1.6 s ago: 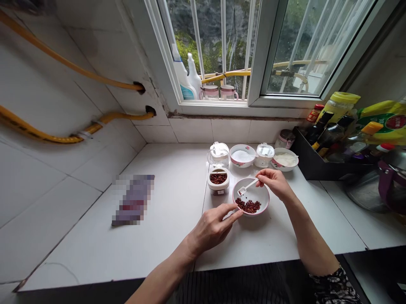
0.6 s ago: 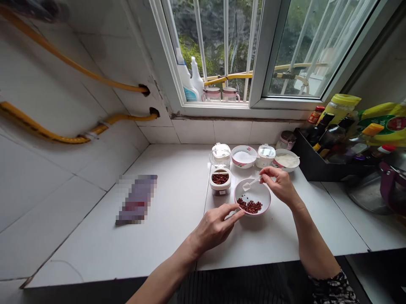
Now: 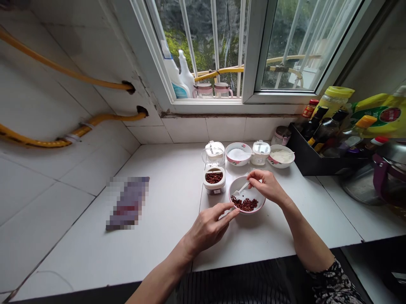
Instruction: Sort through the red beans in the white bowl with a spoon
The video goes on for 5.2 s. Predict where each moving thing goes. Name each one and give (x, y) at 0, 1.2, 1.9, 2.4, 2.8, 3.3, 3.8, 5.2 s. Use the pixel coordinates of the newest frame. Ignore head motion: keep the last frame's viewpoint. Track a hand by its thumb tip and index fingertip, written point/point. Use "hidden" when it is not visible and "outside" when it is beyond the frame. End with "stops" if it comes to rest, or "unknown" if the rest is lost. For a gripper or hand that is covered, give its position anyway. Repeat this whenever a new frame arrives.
small white plastic spoon: (242, 189) (222, 172) (250, 188) (243, 188) (243, 187) (242, 182) (224, 174) (245, 187)
right hand: (249, 179)/(247, 183) (235, 172)/(231, 173) (257, 179)/(255, 185) (250, 178)/(249, 181) (251, 177)/(250, 180) (250, 173)/(251, 174) (235, 176)/(229, 179) (253, 177)/(252, 180)

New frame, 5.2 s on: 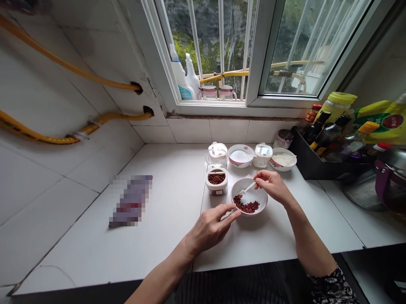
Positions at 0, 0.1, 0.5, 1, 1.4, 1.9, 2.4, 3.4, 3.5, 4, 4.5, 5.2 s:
small white plastic spoon: (247, 189) (247, 189) (246, 187) (247, 187) (246, 188) (246, 187) (238, 175) (245, 191) (244, 190) (244, 188) (240, 176) (250, 184)
right hand: (255, 179)/(254, 182) (255, 179)/(254, 182) (255, 179)/(254, 181) (255, 178)/(255, 179) (254, 179)/(254, 180) (255, 178)/(254, 179) (248, 168)/(248, 170) (253, 182)/(249, 184) (254, 181)/(250, 183) (252, 179)/(252, 179) (249, 170)/(249, 171) (260, 173)/(256, 174)

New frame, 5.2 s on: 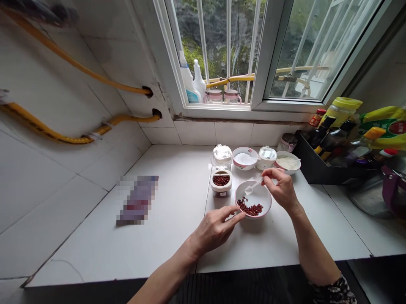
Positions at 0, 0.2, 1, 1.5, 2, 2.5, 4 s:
small white plastic spoon: (254, 187) (252, 189) (249, 190) (249, 189) (230, 174) (255, 187) (250, 193)
right hand: (264, 175)/(260, 177) (260, 181)/(256, 183) (259, 180)/(256, 180) (258, 180)/(257, 180) (243, 174)/(239, 174) (265, 177)/(260, 179) (259, 182)/(256, 183)

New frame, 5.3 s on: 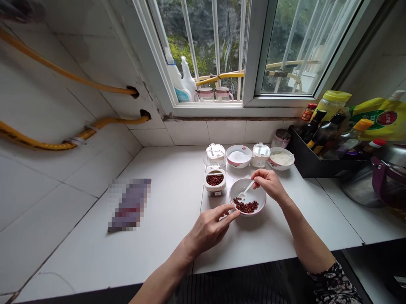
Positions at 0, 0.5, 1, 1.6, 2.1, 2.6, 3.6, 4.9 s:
small white plastic spoon: (246, 190) (246, 190) (246, 189) (224, 175) (247, 191) (245, 189) (245, 187) (247, 185)
right hand: (254, 179)/(251, 179) (255, 179)/(252, 180) (255, 178)/(253, 179) (235, 174)/(230, 176) (253, 181)/(249, 185) (254, 179)/(250, 180) stops

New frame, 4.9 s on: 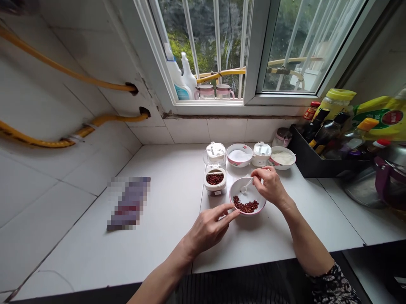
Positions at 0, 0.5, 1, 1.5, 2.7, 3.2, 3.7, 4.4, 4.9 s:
small white plastic spoon: (247, 185) (242, 191) (243, 195) (246, 190) (244, 189) (245, 189) (237, 172) (250, 188) (246, 189)
right hand: (255, 177)/(251, 180) (251, 180)/(247, 183) (251, 183)/(247, 187) (254, 180)/(250, 183) (253, 179)/(250, 181) (253, 178)/(250, 180) (248, 167)/(246, 168) (256, 179)/(252, 182) (256, 178)/(252, 181)

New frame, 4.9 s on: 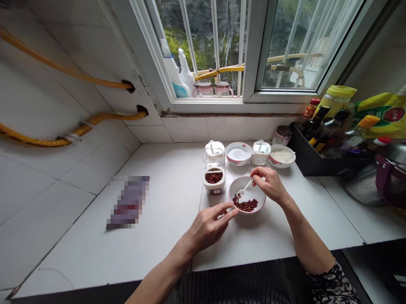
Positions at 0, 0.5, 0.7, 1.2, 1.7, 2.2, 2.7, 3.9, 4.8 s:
small white plastic spoon: (246, 187) (246, 186) (245, 186) (245, 181) (225, 173) (246, 186) (245, 185) (224, 170) (242, 190)
right hand: (255, 176)/(252, 180) (254, 176)/(252, 178) (254, 176)/(251, 177) (253, 171)/(253, 172) (238, 174)/(232, 177) (253, 177)/(248, 180) (255, 175)/(250, 178) (237, 171)/(232, 171) (250, 179)/(246, 182)

